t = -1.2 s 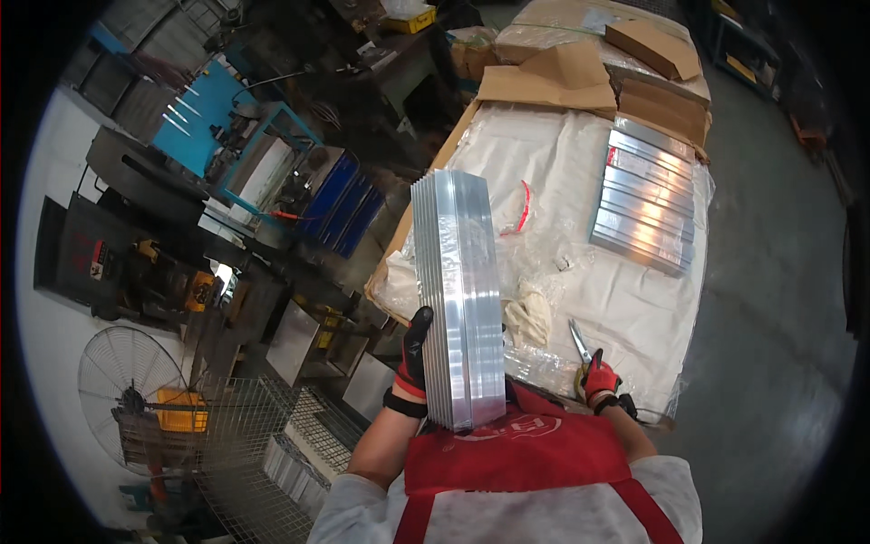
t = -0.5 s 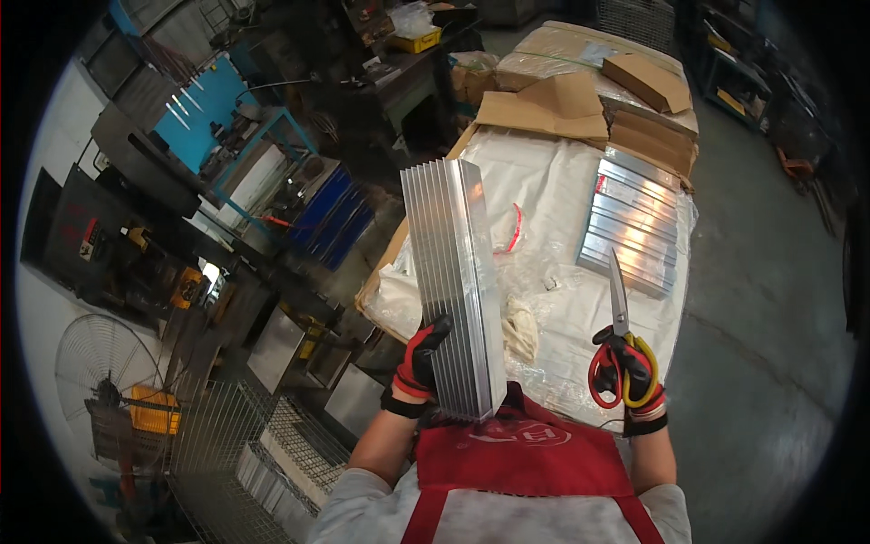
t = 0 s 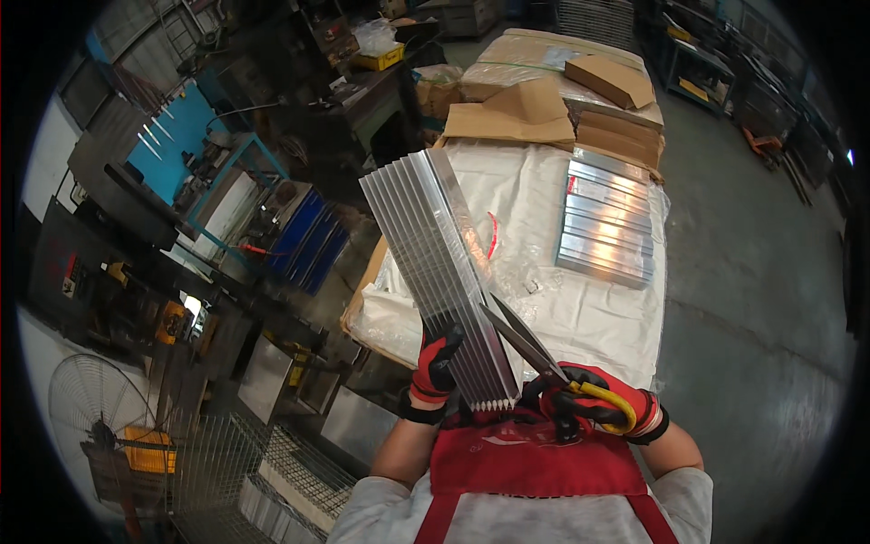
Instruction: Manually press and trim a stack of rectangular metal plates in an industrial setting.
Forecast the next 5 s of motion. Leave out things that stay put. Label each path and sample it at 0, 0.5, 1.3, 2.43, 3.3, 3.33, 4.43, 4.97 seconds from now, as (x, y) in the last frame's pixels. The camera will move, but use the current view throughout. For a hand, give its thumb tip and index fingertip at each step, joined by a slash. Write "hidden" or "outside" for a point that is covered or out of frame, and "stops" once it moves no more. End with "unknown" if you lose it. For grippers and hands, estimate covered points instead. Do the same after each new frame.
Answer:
plastic-wrapped stack of long metal plates: (440, 276) (441, 280) (438, 291) (434, 288) (445, 292) (445, 292) (460, 299) (472, 302)
scissors with red and yellow handles: (557, 374) (538, 373) (549, 378) (524, 372) (521, 368) (520, 367) (527, 363) (545, 329)
left hand: (450, 335)/(461, 316) (454, 338)/(465, 315) (447, 346)/(463, 331) (440, 355)/(468, 334) (449, 359)/(483, 342) (451, 358)/(483, 342) (462, 359)/(491, 343) (466, 353)/(494, 338)
right hand: (566, 404)/(538, 390) (540, 401)/(519, 382) (553, 415)/(527, 387) (524, 412)/(504, 380) (519, 414)/(504, 378) (518, 413)/(504, 378) (520, 389)/(506, 370) (532, 364)/(512, 348)

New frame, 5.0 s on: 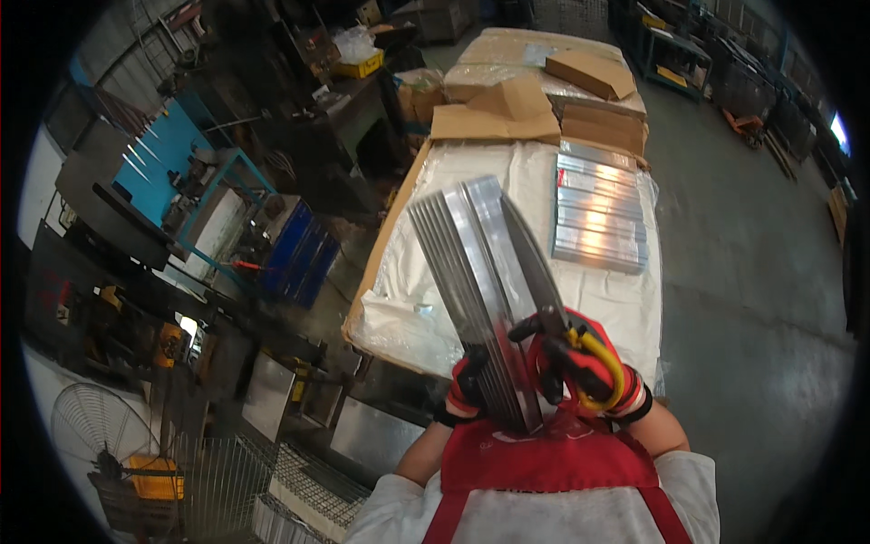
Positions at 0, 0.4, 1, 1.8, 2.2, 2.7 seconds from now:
plastic-wrapped stack of long metal plates: (478, 299) (436, 274) (411, 267) (419, 268) (421, 269) (437, 287)
scissors with red and yellow handles: (560, 316) (607, 372) (587, 387) (579, 389) (601, 386) (600, 328)
left hand: (477, 351)/(503, 334) (406, 299)/(446, 261) (382, 287)/(410, 248) (389, 288)/(420, 246) (387, 290)/(427, 247) (402, 324)/(452, 289)
right hand: (552, 351)/(529, 338) (617, 406)/(588, 385) (603, 419)/(580, 398) (588, 421)/(573, 389) (607, 427)/(588, 392) (594, 336)/(612, 318)

